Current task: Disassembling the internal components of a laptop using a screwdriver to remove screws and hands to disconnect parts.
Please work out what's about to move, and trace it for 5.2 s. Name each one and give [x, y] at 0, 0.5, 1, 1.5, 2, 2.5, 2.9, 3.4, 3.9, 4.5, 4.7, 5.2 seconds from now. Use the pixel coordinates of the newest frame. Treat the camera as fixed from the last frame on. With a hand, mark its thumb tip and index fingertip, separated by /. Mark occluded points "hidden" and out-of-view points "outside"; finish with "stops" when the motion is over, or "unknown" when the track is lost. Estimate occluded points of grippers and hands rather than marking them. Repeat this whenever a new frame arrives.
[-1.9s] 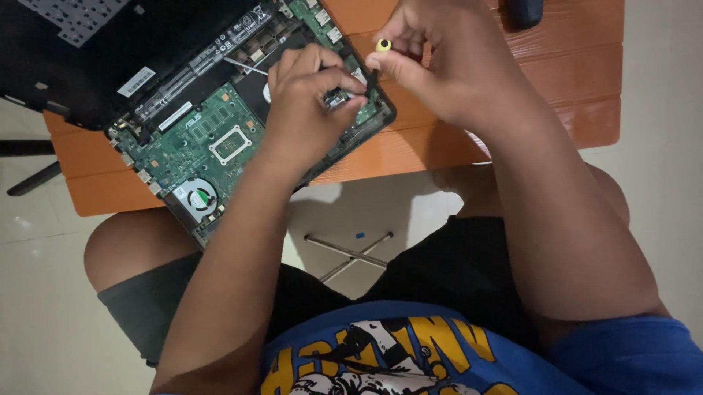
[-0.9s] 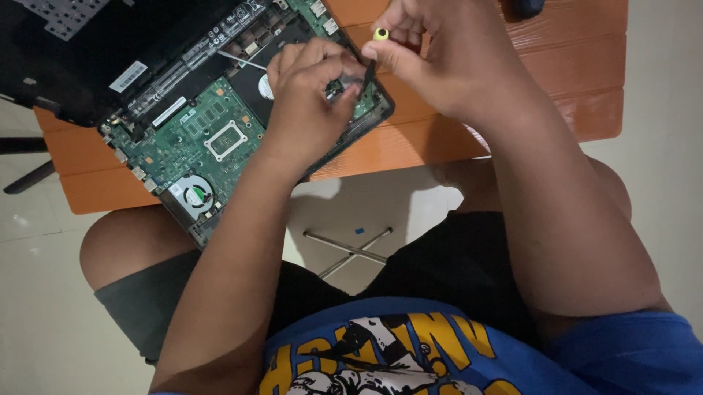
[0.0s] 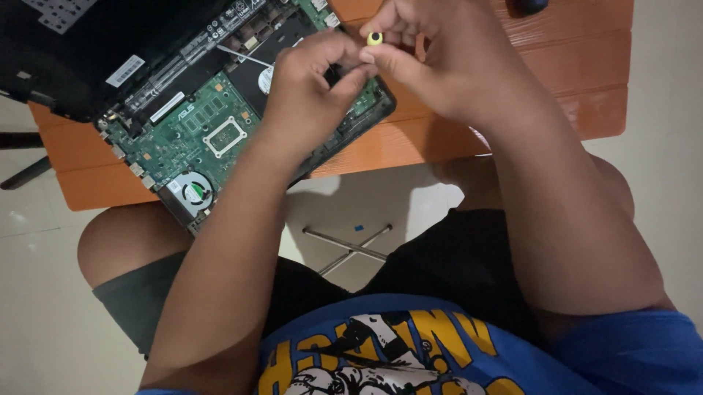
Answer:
black screwdriver with yellow cap: [375, 42] [372, 45] [370, 45] [372, 46] [367, 55] [372, 48] [380, 37] [364, 52] [361, 25] [408, 8] [411, 13] [403, 15]
left hand: [371, 67]/[364, 70] [366, 67]/[370, 68] [360, 66]/[375, 63] [369, 71]/[383, 47] [369, 72]/[348, 81] [365, 70]/[357, 73] [350, 80]/[348, 36] [352, 160]/[340, 115] [361, 176]/[341, 106] [363, 166]/[340, 103] stops
right hand: [371, 52]/[372, 48] [360, 58]/[380, 52] [356, 60]/[386, 47] [356, 60]/[385, 52] [356, 68]/[387, 57] [360, 58]/[388, 53] [368, 47]/[394, 48] [349, 64]/[365, 52] [360, 7]/[356, 1] outside outside outside/[403, 4]

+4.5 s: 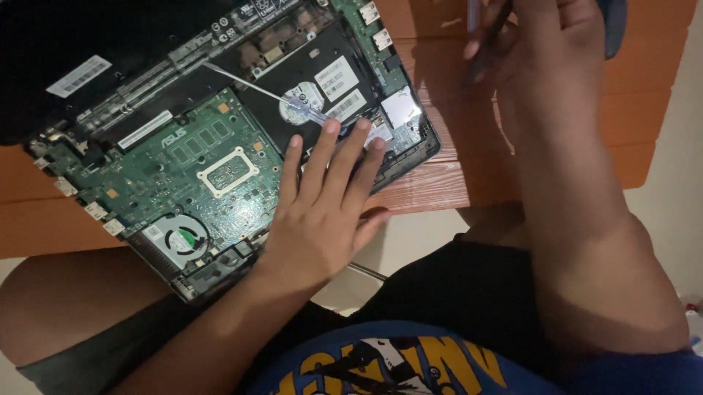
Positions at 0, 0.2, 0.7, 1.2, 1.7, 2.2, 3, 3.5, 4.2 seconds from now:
black screwdriver with yellow cap: [489, 44] [486, 48] [476, 49] [464, 56] [457, 52] [457, 53] [440, 49] [443, 72] [439, 75]
right hand: outside/[486, 12] outside/[491, 2] outside/[476, 34] [488, 3]/[467, 37] outside/[481, 15] outside/[479, 8] [430, 50]/[424, 51] [401, 85]/[419, 87] [404, 86]/[415, 82]

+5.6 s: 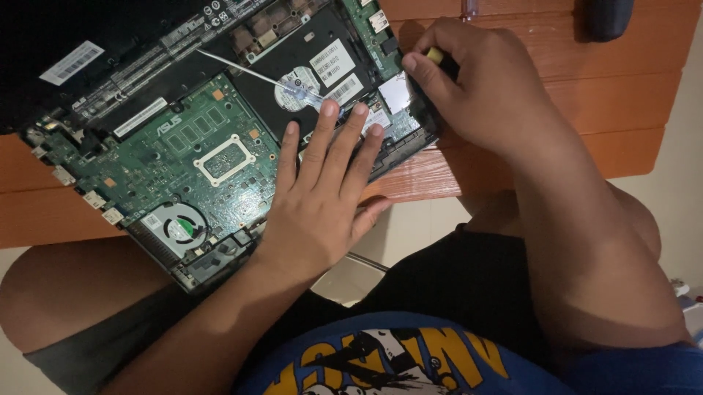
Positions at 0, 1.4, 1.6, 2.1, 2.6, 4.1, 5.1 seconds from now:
black screwdriver with yellow cap: [439, 59] [437, 59] [438, 58] [438, 59] [441, 61] [443, 60] [461, 54]
left hand: [395, 198]/[380, 126] [392, 194]/[365, 163] [395, 193]/[366, 161] [394, 194]/[364, 166] [394, 194]/[365, 165] [390, 201]/[364, 160] [388, 191]/[361, 172]
right hand: [409, 59]/[417, 68] [408, 60]/[417, 66] [409, 58]/[417, 67] [410, 61]/[417, 64] [409, 65]/[414, 69] [410, 54]/[418, 73] [431, 56]/[430, 65]

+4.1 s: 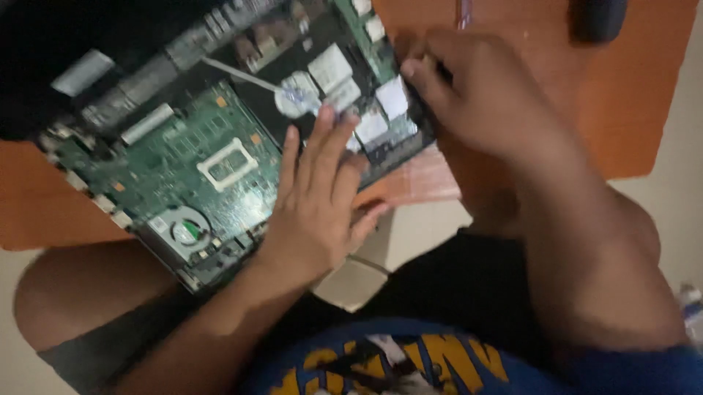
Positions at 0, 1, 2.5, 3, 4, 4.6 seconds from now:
black screwdriver with yellow cap: [439, 68] [456, 63] [459, 61] [454, 66] [460, 68] [462, 78]
left hand: [389, 205]/[363, 166] [386, 196]/[360, 178] [380, 193]/[356, 189] stops
right hand: [407, 63]/[415, 81] [426, 66]/[426, 73] [461, 29]/[466, 49] [453, 41]/[459, 57] [432, 93]/[463, 91] [437, 94]/[486, 108]

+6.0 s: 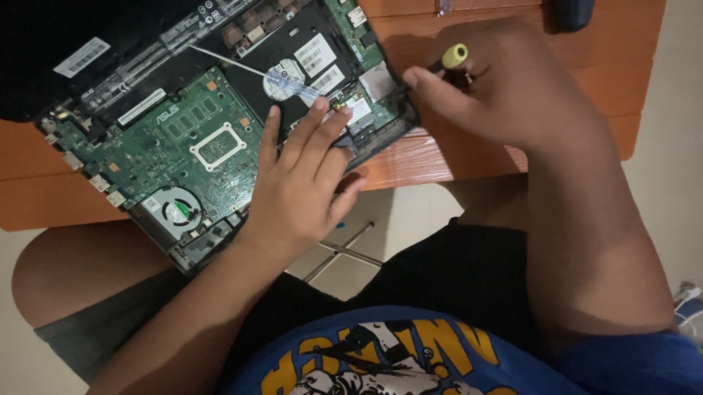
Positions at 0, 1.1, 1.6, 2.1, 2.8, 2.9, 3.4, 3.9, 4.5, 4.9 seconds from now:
black screwdriver with yellow cap: [442, 65] [422, 68] [419, 69] [416, 59] hidden hidden hidden hidden [436, 62] [437, 68]
left hand: [364, 176]/[342, 165] [367, 177]/[347, 161] [381, 112]/[383, 89] [401, 90]/[405, 86] [410, 87]/[417, 90] [414, 86]/[410, 92] [409, 89]/[393, 100] [411, 85]/[384, 97] [416, 75]/[379, 86] [410, 84]/[381, 101]
right hand: [413, 74]/[442, 90] [396, 81]/[445, 102] [400, 79]/[458, 101] [397, 95]/[450, 85] [408, 67]/[415, 82] [404, 69]/[415, 84] [400, 70]/[414, 80] [406, 67]/[411, 76] [414, 78]/[417, 79] [414, 83]/[419, 83]

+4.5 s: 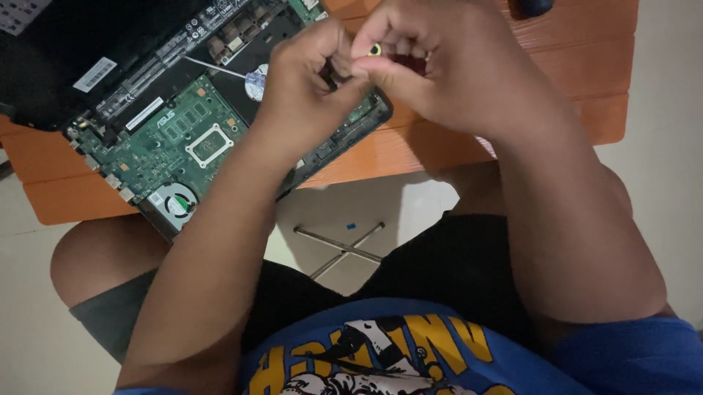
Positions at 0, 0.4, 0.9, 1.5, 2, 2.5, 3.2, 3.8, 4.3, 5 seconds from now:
black screwdriver with yellow cap: [375, 50] [375, 56] [385, 75] [392, 91] [389, 98] [387, 98] [383, 97] [392, 93] [394, 92] [387, 75]
clear blue-handled screwdriver: [244, 76] [244, 76] [245, 73] [268, 92] [258, 106] stops
left hand: [374, 67]/[336, 78] [369, 76]/[339, 92] [353, 162]/[334, 113] [349, 194]/[340, 121] [317, 154]/[334, 121] [324, 168]/[343, 126] [333, 171]/[348, 125] [330, 166]/[342, 125] [328, 178]/[354, 132] [337, 169]/[341, 120]
right hand: [357, 67]/[359, 68] [357, 72]/[360, 71] [381, 82]/[386, 92] [397, 71]/[433, 107] [393, 86]/[409, 112] [429, 101]/[409, 109] [383, 88]/[420, 108] [425, 89]/[432, 97] [437, 74]/[430, 85] [390, 78]/[399, 66]

